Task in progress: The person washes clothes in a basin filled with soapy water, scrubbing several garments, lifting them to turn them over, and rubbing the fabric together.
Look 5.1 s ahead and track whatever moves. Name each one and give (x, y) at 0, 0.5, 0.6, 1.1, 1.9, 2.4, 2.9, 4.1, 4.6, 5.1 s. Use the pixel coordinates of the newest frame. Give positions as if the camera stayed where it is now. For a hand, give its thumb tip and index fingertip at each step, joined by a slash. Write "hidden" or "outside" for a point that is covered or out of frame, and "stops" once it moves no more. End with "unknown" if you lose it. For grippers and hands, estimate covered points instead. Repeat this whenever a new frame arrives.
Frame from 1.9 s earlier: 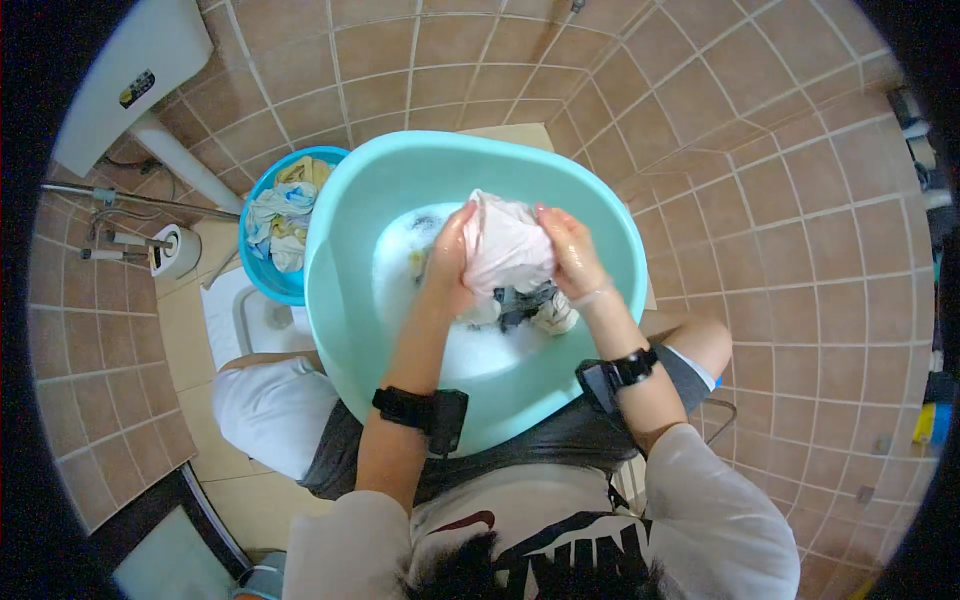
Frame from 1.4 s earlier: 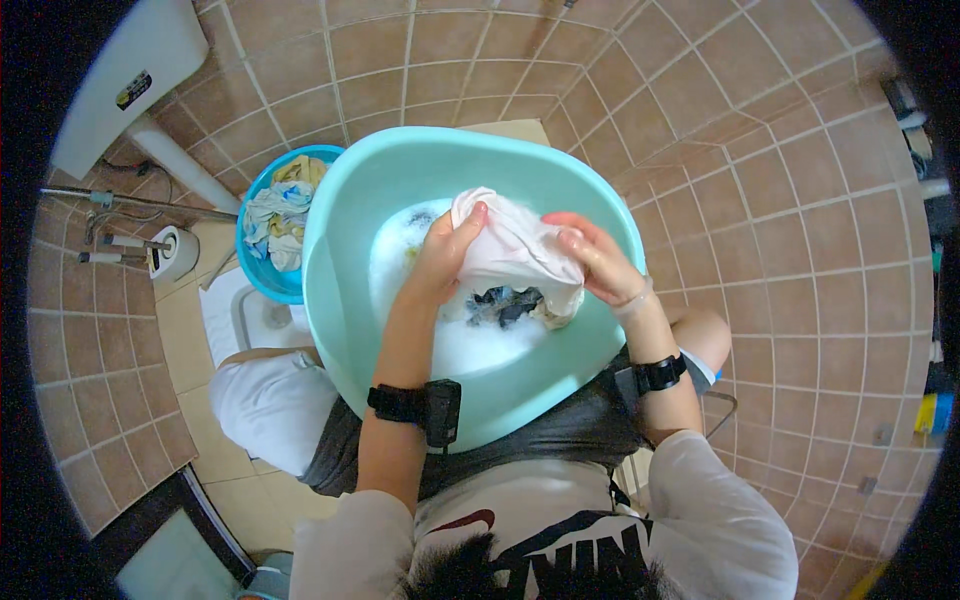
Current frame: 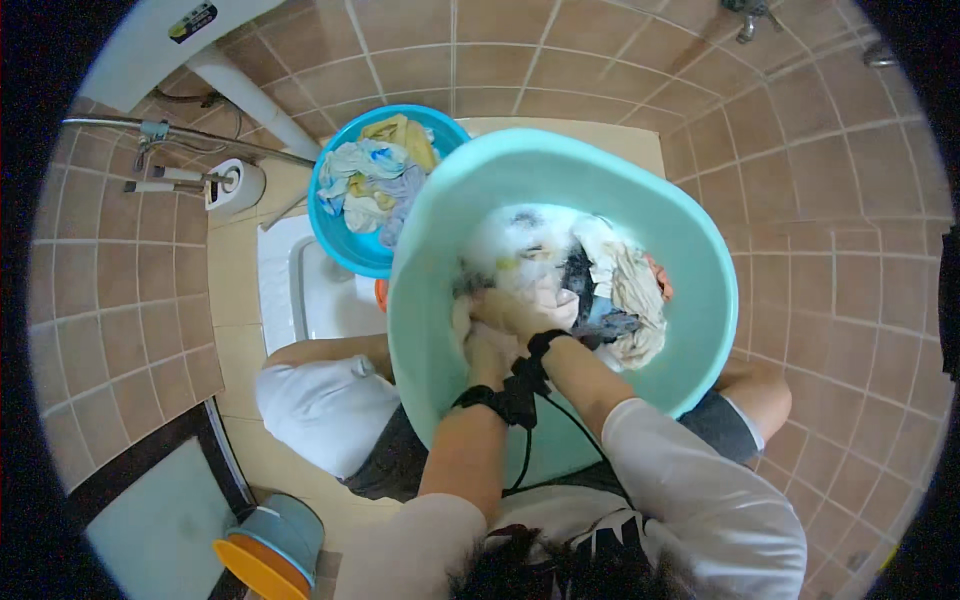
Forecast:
pale pink underwear: (518, 307) (516, 274) (539, 271) (567, 298) (609, 337) (649, 299) (605, 282) (602, 305) (619, 287) (586, 310)
left hand: (471, 298)/(484, 284) (475, 241)/(502, 236) (515, 240)/(548, 237) (584, 276)/(613, 275) (597, 271)/(627, 281) (615, 247)/(648, 259) unknown
right hand: (461, 308)/(464, 284) (510, 271)/(522, 268) (540, 264)/(549, 265) (584, 290)/(586, 310) (617, 281)/(608, 300) (708, 279)/(687, 263) (654, 336)/(648, 312) (610, 307)/(614, 311) (661, 270)/(643, 268) (572, 339)/(585, 332)

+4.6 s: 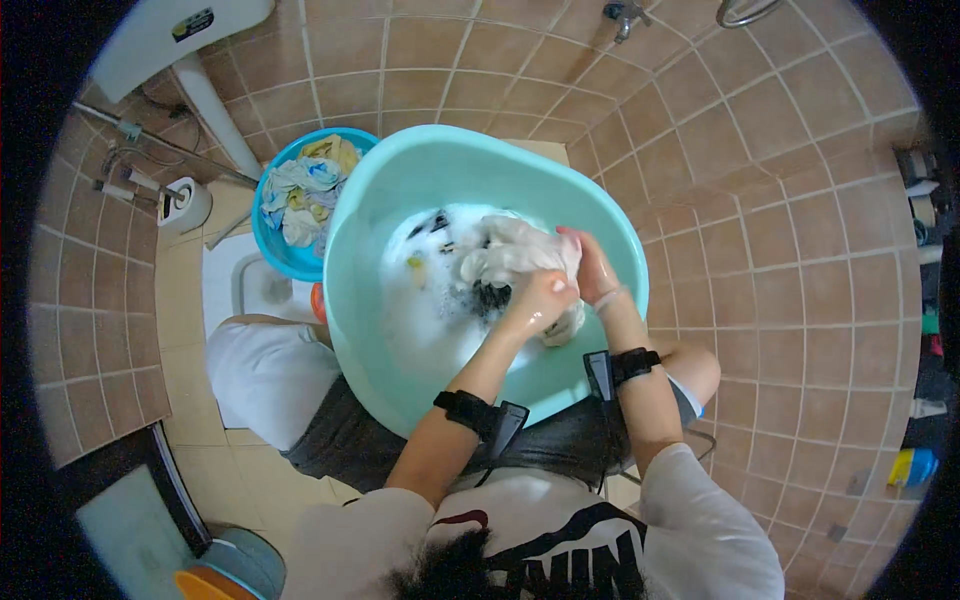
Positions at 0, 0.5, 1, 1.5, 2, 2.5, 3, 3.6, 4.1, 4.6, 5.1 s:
pale pink underwear: (525, 258) (495, 276) (525, 287) (533, 277) (529, 271) (533, 273) (540, 274) (515, 271) (533, 274) (535, 294) (460, 281)
left hand: (573, 287)/(565, 285) (484, 265)/(500, 251) (494, 230)/(526, 241) (503, 223)/(507, 227) (432, 205)/(433, 200) (454, 205)/(451, 191) (492, 212)/(494, 194) (531, 250)/(553, 251) (582, 296)/(579, 293) (528, 257)/(552, 258) (421, 272)/(415, 277)
right hand: (561, 237)/(546, 241) (485, 298)/(496, 293) (524, 284)/(523, 269) (564, 245)/(567, 246) (622, 271)/(617, 252) (594, 278)/(591, 282) (595, 256)/(586, 255) (520, 268)/(527, 274) (563, 243)/(551, 246) (516, 285)/(523, 287) (479, 242)/(488, 250)

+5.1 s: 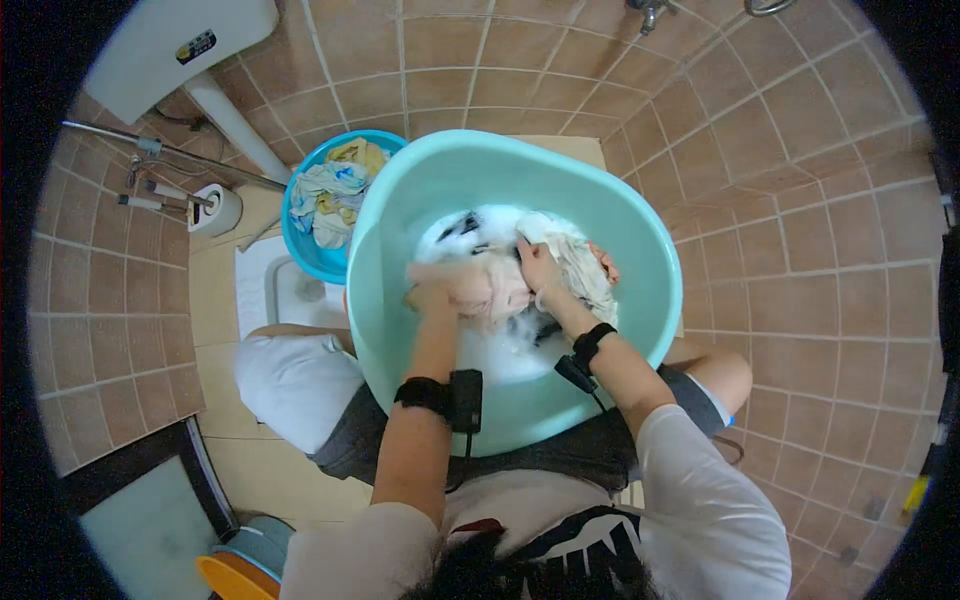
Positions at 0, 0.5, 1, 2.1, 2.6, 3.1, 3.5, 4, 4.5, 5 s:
pale pink underwear: (486, 288) (480, 300) (462, 282) (467, 268) (473, 286) (460, 319) (473, 264) (479, 273) (517, 268) (590, 259)
left hand: (447, 279)/(442, 283) (447, 311)/(443, 319) (447, 279)/(468, 274) (439, 278)/(457, 274) (446, 274)/(445, 276) (446, 323)/(446, 321) (440, 279)/(461, 275) (436, 266)/(443, 272) (458, 337)/(447, 323) (506, 250)/(493, 226)
right hand: (503, 250)/(513, 257) (463, 323)/(461, 308) (455, 315)/(462, 300) (443, 300)/(446, 290) (472, 259)/(476, 260) (461, 330)/(464, 315) (442, 296)/(451, 290) (487, 252)/(492, 257) (454, 313)/(461, 310) (559, 248)/(554, 231)

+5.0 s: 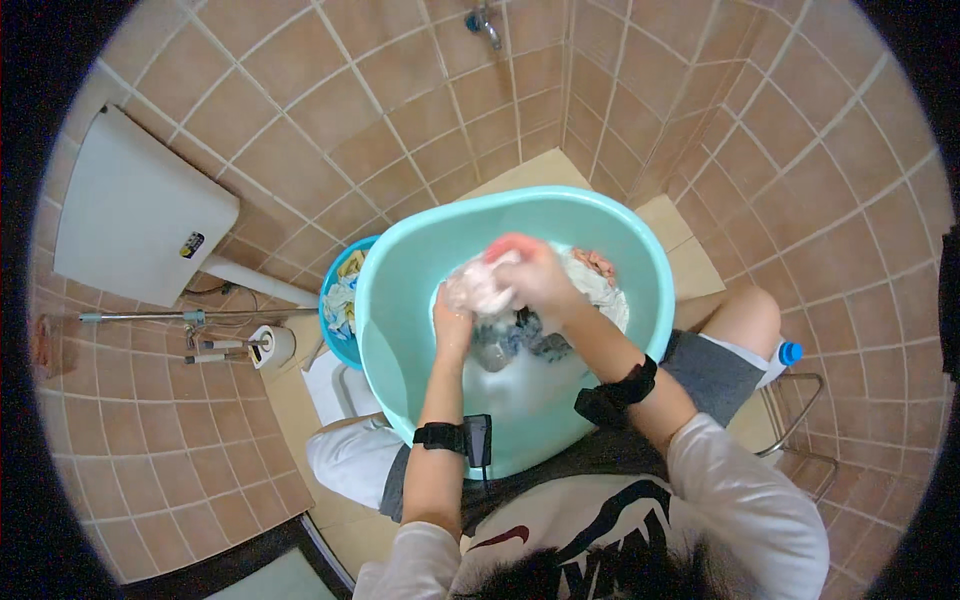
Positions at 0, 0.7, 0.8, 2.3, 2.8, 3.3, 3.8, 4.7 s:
pale pink underwear: (485, 285) (546, 342) (541, 344) (333, 270) (322, 327) stops
tan underwear: hidden hidden hidden hidden (531, 358) (505, 325) (541, 307) (552, 294)
left hand: (481, 293)/(466, 276) (483, 303)/(499, 286) (486, 304)/(503, 287) (293, 243)/(284, 236) (419, 286)/(422, 282) (508, 310)/(525, 307) (502, 312)/(508, 302) (477, 290)/(480, 286)
right hand: (495, 278)/(487, 265) (529, 274)/(518, 279) (524, 277)/(518, 280) (521, 343)/(509, 337) (513, 375)/(509, 368) (481, 356)/(488, 351) (513, 312)/(520, 310) (606, 243)/(614, 239)

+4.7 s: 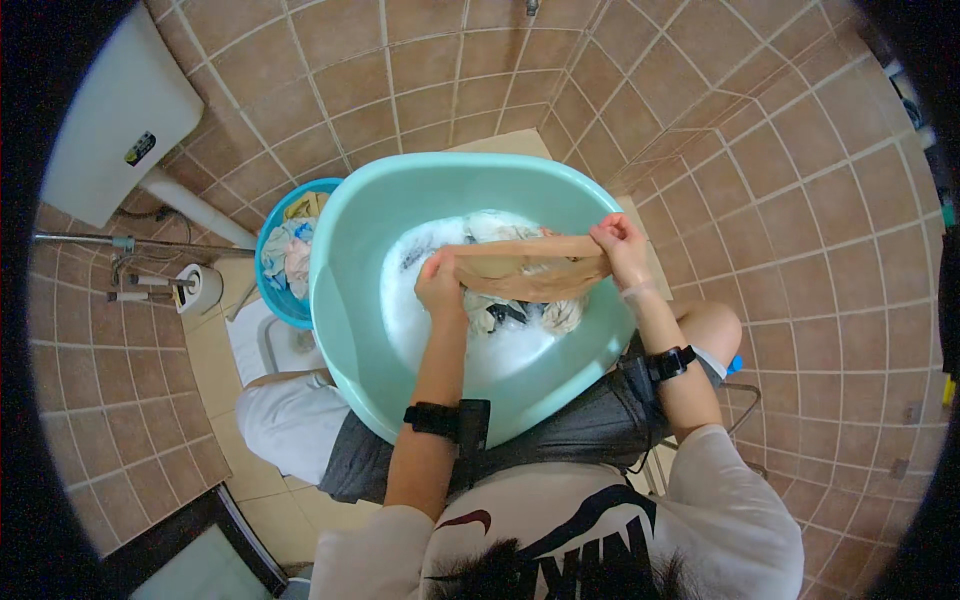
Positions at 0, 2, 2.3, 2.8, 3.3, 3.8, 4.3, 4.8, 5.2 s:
tan underwear: (528, 267) (544, 269) (541, 275) (532, 290) (502, 287) (474, 291) (449, 344) (443, 317) (449, 349)
left hand: (448, 249)/(450, 246) (505, 260)/(511, 267) (499, 298)/(509, 302) (519, 293)/(527, 299) (480, 250)/(500, 250) (451, 262)/(451, 256) (442, 365)/(435, 362) (440, 313)/(454, 312) (420, 328)/(438, 322)
right hand: (592, 226)/(601, 224) (583, 209)/(574, 217) (585, 206)/(577, 215) (531, 263)/(529, 268) (529, 296)/(524, 293) (479, 246)/(475, 255) (444, 354)/(444, 345) (426, 309)/(438, 315) (434, 330)/(435, 322)

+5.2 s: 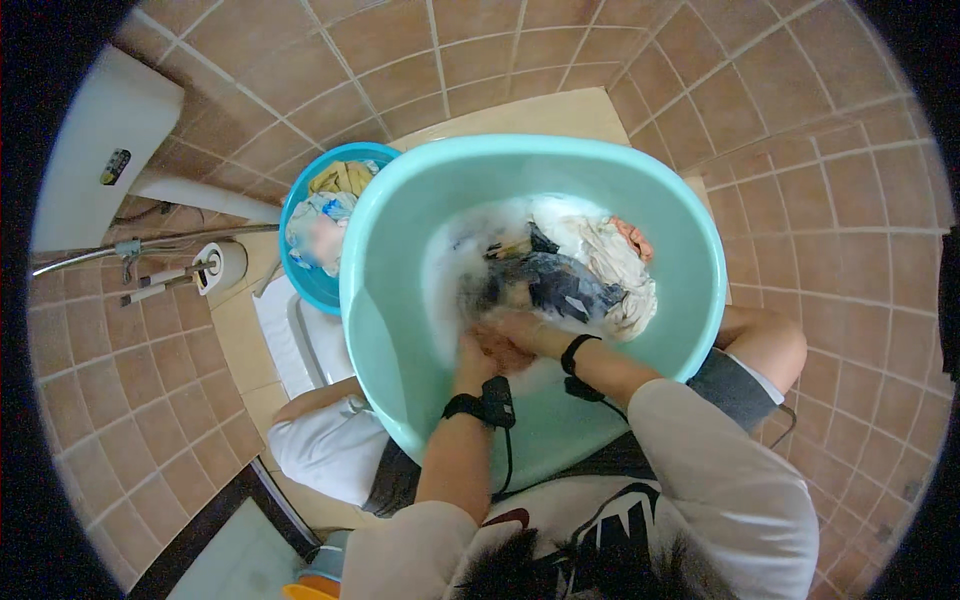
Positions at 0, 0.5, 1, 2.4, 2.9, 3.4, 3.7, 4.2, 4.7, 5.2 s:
tan underwear: (502, 345) (488, 310) (504, 300) (597, 288) stops
cream underwear: hidden hidden (627, 258) (577, 277) (592, 269) (588, 281) (585, 297) (626, 267) (594, 285) (617, 281)
left hand: (470, 313)/(491, 306) (488, 301)/(496, 290) (471, 267)/(490, 267) (554, 235)/(551, 231) (604, 277)/(599, 265) (568, 252)/(591, 238) (574, 269)/(590, 250) (545, 240)/(540, 237) (583, 247)/(597, 242) (568, 273)/(566, 263)
right hand: (486, 319)/(488, 307) (472, 310)/(476, 301) (642, 201)/(639, 206) (609, 270)/(608, 262) (637, 251)/(617, 225) (613, 252)/(593, 242) (627, 260)/(608, 250) (686, 241)/(673, 241) (609, 277)/(606, 275) (661, 243)/(649, 241)

